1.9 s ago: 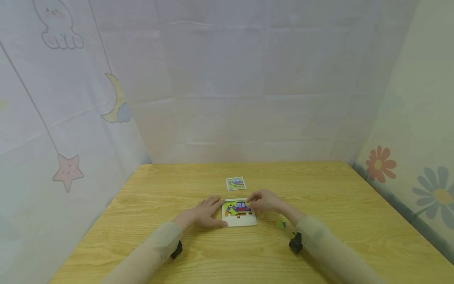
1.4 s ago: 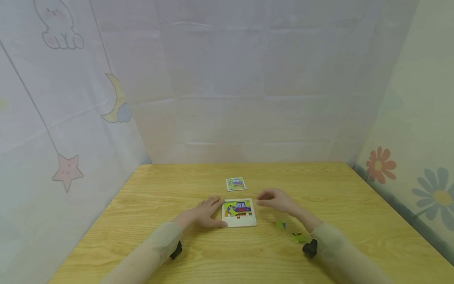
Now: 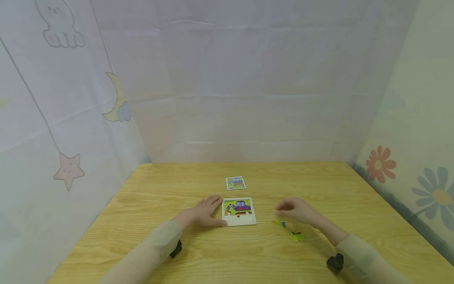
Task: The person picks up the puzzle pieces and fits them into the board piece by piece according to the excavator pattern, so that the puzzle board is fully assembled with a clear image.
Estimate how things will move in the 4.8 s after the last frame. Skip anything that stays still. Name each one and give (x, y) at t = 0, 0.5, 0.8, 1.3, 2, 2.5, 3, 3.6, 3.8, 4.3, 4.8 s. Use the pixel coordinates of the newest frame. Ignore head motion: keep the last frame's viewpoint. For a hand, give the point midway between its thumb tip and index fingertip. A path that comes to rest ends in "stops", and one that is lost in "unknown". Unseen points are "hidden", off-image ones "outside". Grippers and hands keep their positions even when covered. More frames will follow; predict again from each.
green puzzle piece with blue patch: (280, 224) (280, 224) (280, 224) (279, 224) (278, 224) (280, 225) (281, 226) (281, 224) (281, 222) (278, 214) (271, 209)
right hand: (270, 211) (271, 214) (271, 216) (271, 224) (270, 224) (273, 225) (276, 227) (277, 221) (277, 217) (275, 211) (267, 206)

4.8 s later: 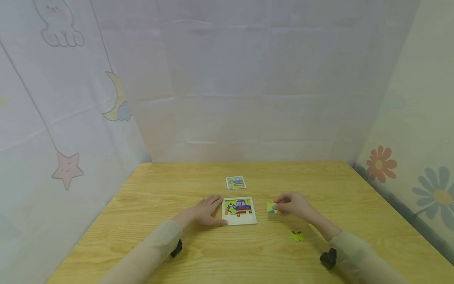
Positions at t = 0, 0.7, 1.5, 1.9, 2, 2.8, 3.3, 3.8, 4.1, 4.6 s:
green puzzle piece with blue patch: (272, 208) (255, 205) (238, 206) (234, 210) (233, 211) (229, 218) stops
right hand: (268, 206) (251, 201) (235, 202) (231, 206) (229, 208) (225, 214) stops

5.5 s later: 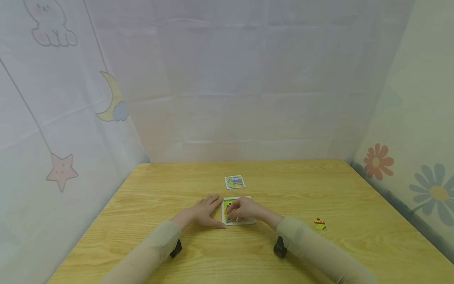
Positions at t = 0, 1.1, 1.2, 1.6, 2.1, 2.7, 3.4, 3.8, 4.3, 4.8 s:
right hand: (222, 216) (223, 219) (223, 219) (222, 220) (221, 219) (223, 214) (233, 204) (244, 199) (258, 197) (272, 207)

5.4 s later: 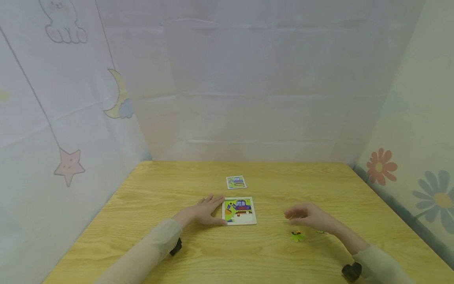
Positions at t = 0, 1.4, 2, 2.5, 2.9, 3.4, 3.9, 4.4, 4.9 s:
green puzzle piece with small dark red mark: (297, 236) (296, 234) (295, 230) (291, 223) (284, 217) (271, 214) (259, 213) (250, 214) (244, 213)
right hand: (282, 217) (292, 233) (293, 228) (289, 220) (282, 214) (269, 211) (258, 210) (249, 211) (242, 212)

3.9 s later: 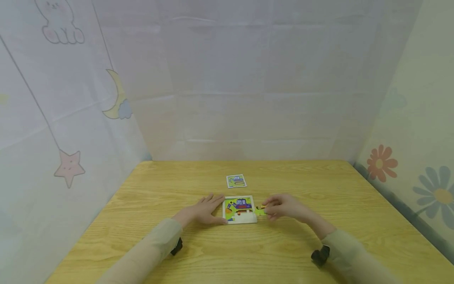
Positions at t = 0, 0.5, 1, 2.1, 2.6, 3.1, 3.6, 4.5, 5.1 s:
green puzzle piece with small dark red mark: (260, 211) (250, 213) (244, 212) (239, 215) stops
right hand: (258, 208) (250, 210) (243, 211) (237, 213) (237, 215) (236, 215) (236, 217) (236, 219) (241, 213)

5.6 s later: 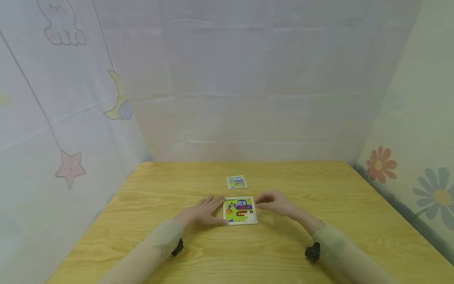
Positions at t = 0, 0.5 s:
right hand: (250, 205) (267, 199)

